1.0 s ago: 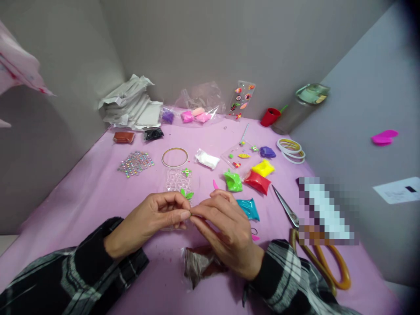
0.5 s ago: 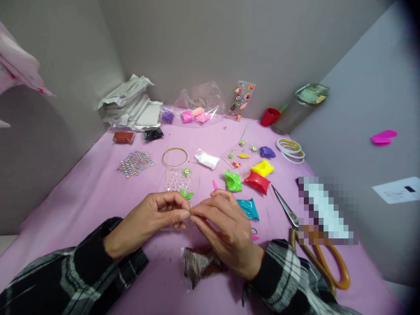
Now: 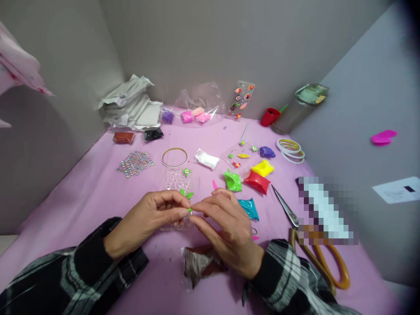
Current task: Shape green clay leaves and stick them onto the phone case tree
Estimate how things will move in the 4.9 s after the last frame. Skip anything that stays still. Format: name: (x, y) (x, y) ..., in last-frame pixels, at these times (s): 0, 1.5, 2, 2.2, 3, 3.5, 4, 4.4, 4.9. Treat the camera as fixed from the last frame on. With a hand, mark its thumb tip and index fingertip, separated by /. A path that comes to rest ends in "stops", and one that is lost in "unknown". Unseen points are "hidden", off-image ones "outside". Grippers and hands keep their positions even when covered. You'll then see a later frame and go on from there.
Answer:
small green clay piece: (190, 210) (191, 209) (191, 210) (191, 210) (190, 208) (182, 193) (192, 209) stops
left hand: (191, 212)/(189, 213) (192, 209)/(190, 211) (192, 210)/(189, 214) (192, 207)/(189, 214) (191, 207)/(186, 215) (180, 192)/(178, 203) (191, 208)/(190, 214) stops
right hand: (192, 214)/(191, 209) (196, 210)/(192, 210) (196, 210)/(191, 210) (197, 209)/(191, 210) (197, 210)/(193, 212) (207, 201)/(201, 206) (191, 212)/(191, 212) stops

